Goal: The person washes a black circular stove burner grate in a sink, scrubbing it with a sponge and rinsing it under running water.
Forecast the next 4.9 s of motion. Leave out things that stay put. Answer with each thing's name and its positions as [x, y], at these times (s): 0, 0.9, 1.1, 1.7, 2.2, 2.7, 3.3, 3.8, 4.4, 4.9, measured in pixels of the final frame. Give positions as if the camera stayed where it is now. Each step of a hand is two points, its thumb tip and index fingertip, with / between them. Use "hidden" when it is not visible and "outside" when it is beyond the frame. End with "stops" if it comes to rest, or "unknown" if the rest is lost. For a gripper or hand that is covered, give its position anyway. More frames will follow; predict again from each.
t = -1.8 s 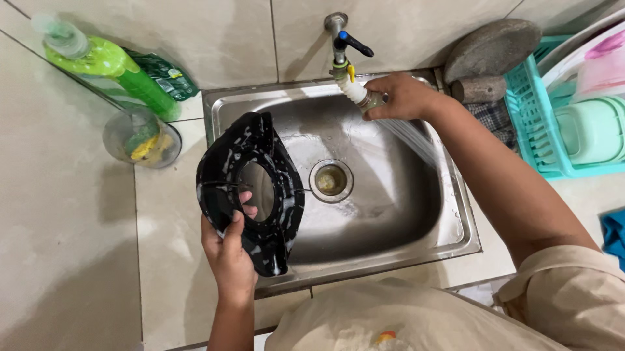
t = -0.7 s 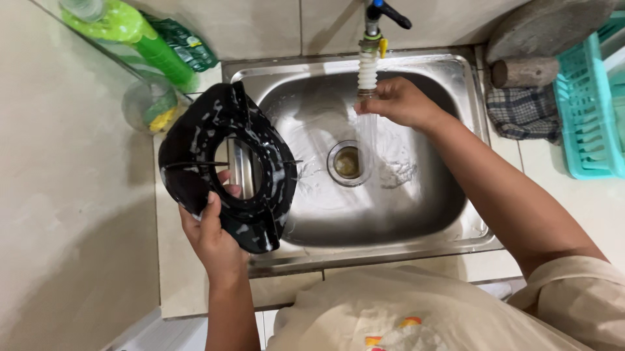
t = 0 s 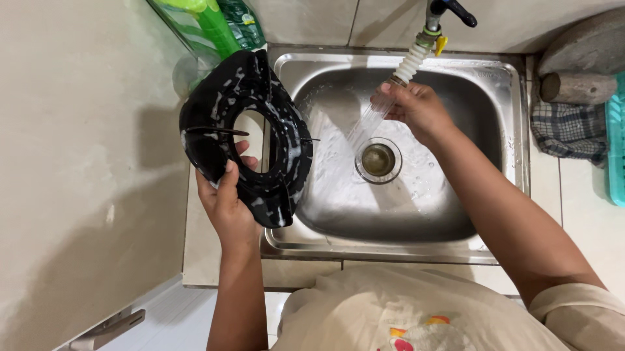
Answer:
black stove burner grate: [247, 139] [240, 136] [226, 141] [219, 143] [211, 149] [193, 161] [198, 163] [187, 163] [198, 168] [219, 158]
left hand: [230, 163]/[220, 142] [231, 160]/[218, 138] [216, 167]/[205, 146] [216, 173]/[202, 151] [205, 175]/[190, 153] [195, 193]/[171, 169] [197, 193]/[177, 170] [192, 195]/[164, 171] [201, 198]/[176, 175] [220, 188]/[203, 168]
right hand: [387, 86]/[380, 91] [385, 91]/[405, 76] [383, 113]/[379, 115] [328, 54]/[308, 59] [389, 99]/[383, 107] [333, 92]/[317, 96] [398, 108]/[390, 107] [333, 128]/[318, 134] [384, 117]/[373, 115] [379, 130]/[365, 136]

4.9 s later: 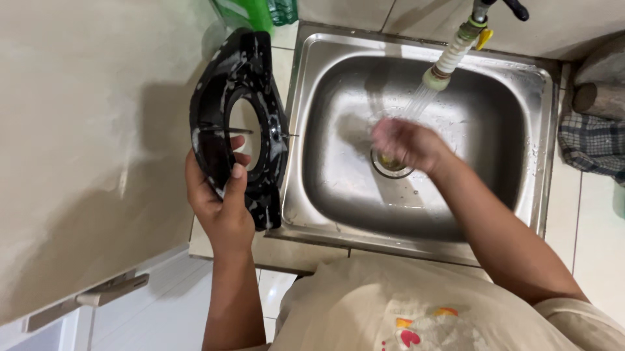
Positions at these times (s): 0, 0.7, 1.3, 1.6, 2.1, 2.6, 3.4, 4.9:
black stove burner grate: [241, 131] [279, 132] [301, 126] [289, 121] [266, 131] [271, 125] [379, 146] [390, 149]
white flexible faucet nozzle: [450, 59] [450, 59] [450, 59] [456, 50] [451, 42] [439, 56] [452, 65] [452, 65]
left hand: [240, 164]/[221, 139] [279, 165]/[259, 137] [288, 144]/[280, 122] [274, 140]/[267, 117] [253, 151]/[244, 130] [255, 144]/[245, 120] [333, 115]/[357, 122] [338, 123]/[361, 132]
right hand: [398, 119]/[383, 124] [339, 184]/[326, 189] [422, 96]/[412, 97] [468, 72]/[443, 66] [416, 62]/[436, 45] [412, 70]/[413, 68] [443, 125]/[430, 137] [448, 139]/[435, 136]

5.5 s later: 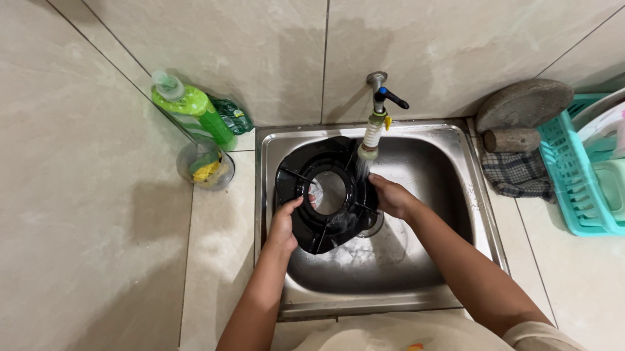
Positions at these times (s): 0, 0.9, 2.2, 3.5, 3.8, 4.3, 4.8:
black stove burner grate: [327, 194] [399, 193] [351, 196] [342, 219] [344, 210] [386, 195] [387, 189]
left hand: [300, 198]/[310, 196] [348, 176]/[350, 176] [316, 188]/[331, 194] [334, 204]/[341, 221] [311, 191]/[325, 198] [335, 178]/[340, 184] [343, 176]/[347, 178]
right hand: [370, 176]/[358, 177] [444, 173]/[432, 174] [397, 177]/[376, 186] [389, 186]/[373, 191] [391, 193]/[389, 193] [442, 178]/[419, 187] [447, 173]/[418, 181]

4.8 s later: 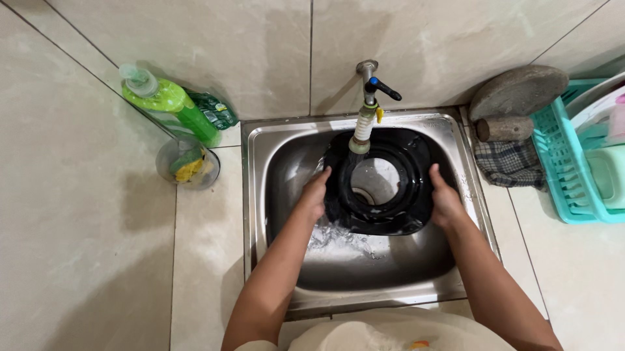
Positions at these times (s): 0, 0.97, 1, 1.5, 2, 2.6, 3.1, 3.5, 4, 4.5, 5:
black stove burner grate: [377, 181] [318, 174] [319, 173] [330, 169] [355, 189] [380, 195] [390, 180] [366, 202] [285, 224] [242, 201] [212, 197]
white flexible faucet nozzle: [362, 131] [362, 131] [362, 131] [362, 131] [362, 131] [362, 131] [362, 131] [362, 131] [362, 131] [354, 131] [348, 131]
left hand: [331, 169]/[336, 170] [272, 182]/[281, 180] [272, 182]/[281, 181] [283, 186]/[295, 188] [301, 185]/[313, 191] [326, 182]/[329, 178] [382, 241]/[362, 187] [350, 242]/[347, 214] [277, 256]/[277, 234] [239, 259]/[234, 227] [219, 265]/[209, 230]
right hand: [436, 164]/[408, 172] [375, 172]/[362, 173] [375, 171]/[362, 173] [385, 167]/[359, 169] [414, 170]/[393, 176] [434, 172]/[416, 177] [447, 162]/[430, 163] [405, 166]/[387, 175] [369, 147]/[355, 147] [352, 143]/[348, 138] [347, 139]/[343, 141]

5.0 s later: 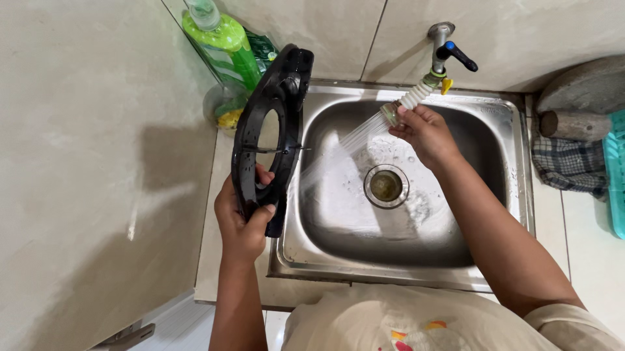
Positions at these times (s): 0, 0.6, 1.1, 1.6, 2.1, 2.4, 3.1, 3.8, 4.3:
black stove burner grate: [270, 141] [268, 140] [272, 147] [338, 179] [381, 185] [365, 186] [322, 189] [338, 188] [359, 178]
left hand: [268, 209]/[263, 173] [266, 207]/[261, 172] [269, 211]/[265, 175] [323, 196]/[328, 181] [343, 181]/[361, 180] [348, 188]/[355, 185] [303, 202]/[310, 187] [316, 199]/[325, 186] [330, 180]/[344, 171]
right hand: [403, 109]/[397, 112] [405, 114]/[402, 110] [395, 134]/[390, 128] [392, 154]/[383, 157] [431, 169]/[415, 182] [418, 154]/[423, 139] [389, 96]/[396, 85] [411, 125]/[411, 117] [413, 146]/[397, 155]

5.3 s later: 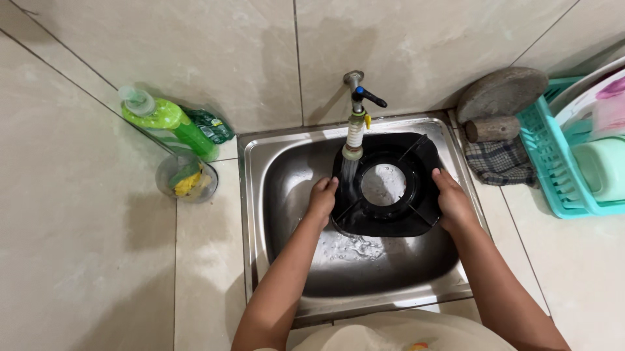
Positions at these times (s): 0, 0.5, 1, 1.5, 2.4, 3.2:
black stove burner grate: [387, 185] [390, 188] [340, 203] [314, 206] [307, 218] [310, 215]
black tap lever with blue cap: [372, 98] [372, 98] [372, 98] [372, 98] [360, 92] [355, 99]
left hand: [336, 179]/[340, 183] [341, 180]/[347, 190] [297, 200]/[313, 205] [294, 228]/[292, 204] [316, 261]/[309, 227] [320, 258]/[311, 222]
right hand: [436, 170]/[427, 166] [441, 171]/[429, 170] [383, 179]/[373, 189] [350, 173]/[337, 182] [390, 99]/[378, 92] [361, 152]/[368, 131]

